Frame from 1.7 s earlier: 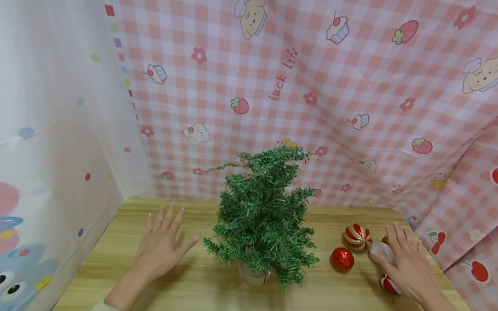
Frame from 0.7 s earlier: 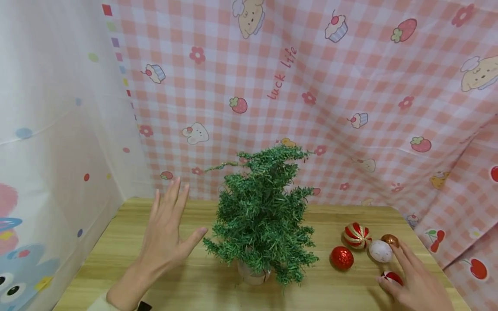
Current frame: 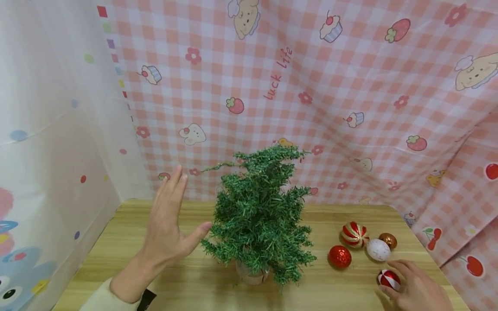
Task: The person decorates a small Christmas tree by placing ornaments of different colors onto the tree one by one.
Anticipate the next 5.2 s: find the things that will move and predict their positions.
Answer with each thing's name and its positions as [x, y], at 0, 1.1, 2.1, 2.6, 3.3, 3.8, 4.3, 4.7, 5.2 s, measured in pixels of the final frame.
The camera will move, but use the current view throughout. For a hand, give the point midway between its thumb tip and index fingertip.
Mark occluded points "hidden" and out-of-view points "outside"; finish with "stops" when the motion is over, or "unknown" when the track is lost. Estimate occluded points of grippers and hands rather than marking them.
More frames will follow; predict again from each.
red and white ball ornament: [389, 282] [390, 280] [387, 264] [385, 257] [380, 253] [373, 253] [366, 252] [362, 253] [357, 253]
left hand: [200, 197] [239, 178] stops
right hand: [374, 269] [377, 273] [377, 260] [372, 253] [372, 250] [368, 249] [361, 250] [357, 252] [353, 251]

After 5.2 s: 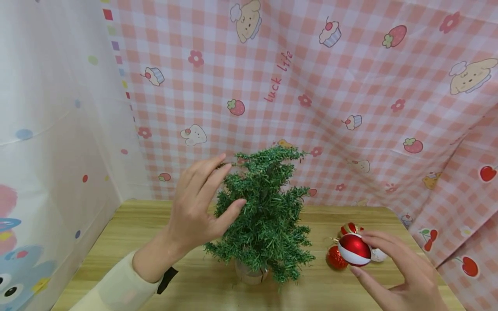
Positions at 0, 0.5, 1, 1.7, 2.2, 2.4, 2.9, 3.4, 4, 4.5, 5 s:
red and white ball ornament: [355, 250] [347, 248] [340, 249] [327, 254] [319, 255] [318, 255] [314, 255] [309, 247] [306, 246] [303, 258] [293, 268]
left hand: [237, 181] [243, 197] [258, 212] [280, 233] [281, 240] [279, 241] [277, 242] [270, 237] stops
right hand: [351, 249] [345, 247] [336, 246] [322, 252] [315, 252] [314, 252] [310, 252] [308, 246] [304, 244] [300, 254] [288, 262]

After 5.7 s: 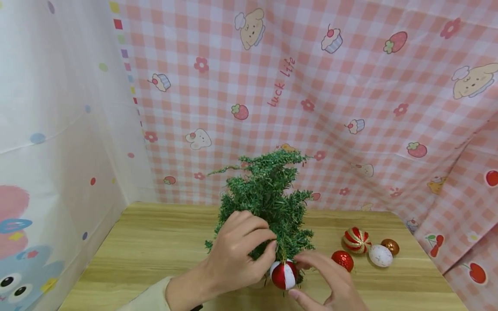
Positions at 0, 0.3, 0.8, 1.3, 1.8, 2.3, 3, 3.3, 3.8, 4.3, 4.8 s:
red and white ball ornament: [285, 274] [214, 233] stops
left hand: [273, 237] [269, 221] [270, 181] [273, 173] [268, 173] [264, 171] [263, 171] [263, 171] [261, 169] [259, 163] [258, 160]
right hand: [290, 267] [301, 260] [323, 249] [343, 238] [338, 242] [340, 248] [337, 257] [338, 257] [337, 264] stops

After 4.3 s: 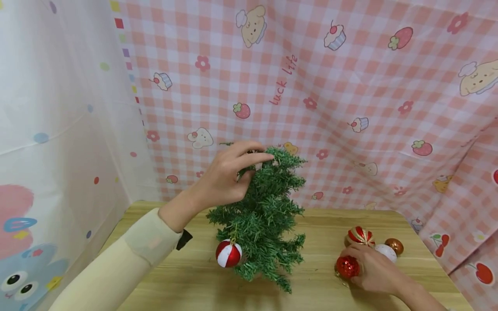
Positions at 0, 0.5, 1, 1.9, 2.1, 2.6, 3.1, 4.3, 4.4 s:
sparkly red ball ornament: [347, 267] [349, 266] [354, 251] [347, 237] [344, 237] [336, 237] [326, 239] [311, 237] [311, 235]
left hand: [261, 162] [259, 159] [259, 156] [243, 181] [248, 195] [265, 220] [276, 237] [280, 233] [281, 229]
right hand: [341, 263] [340, 262] [347, 248] [341, 234] [340, 235] [334, 236] [325, 238] [312, 236] [313, 233]

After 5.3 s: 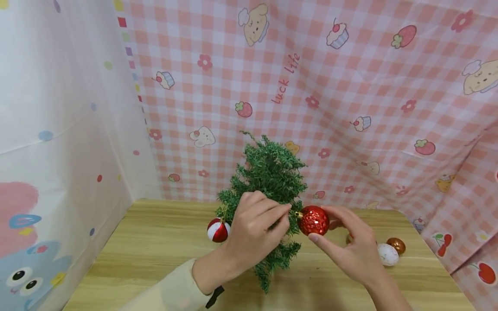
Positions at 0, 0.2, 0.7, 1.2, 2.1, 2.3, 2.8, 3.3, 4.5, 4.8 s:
sparkly red ball ornament: [313, 221] [311, 220] [302, 230] [292, 237] [285, 243] stops
left hand: [286, 206] [284, 206] [281, 210] [282, 212] [283, 203] [284, 197] [290, 174] [293, 162] [282, 158] [283, 159]
right hand: [311, 220] [307, 220] [300, 227] [293, 233] [294, 237] [300, 234] [323, 234] [347, 231] [353, 230] [351, 231]

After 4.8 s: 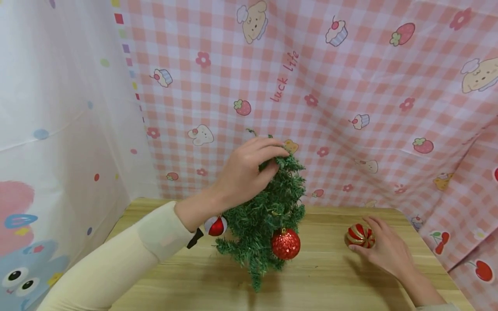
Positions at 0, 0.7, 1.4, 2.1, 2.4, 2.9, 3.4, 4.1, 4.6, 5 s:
left hand: [281, 157] [276, 159] [268, 162] [265, 164] [268, 165] [288, 177] [285, 176] [275, 174] [268, 172] [264, 171]
right hand: [350, 229] [348, 231] [350, 232] [347, 232] [350, 232] [353, 231] [354, 231] [356, 230] [360, 230] [361, 229]

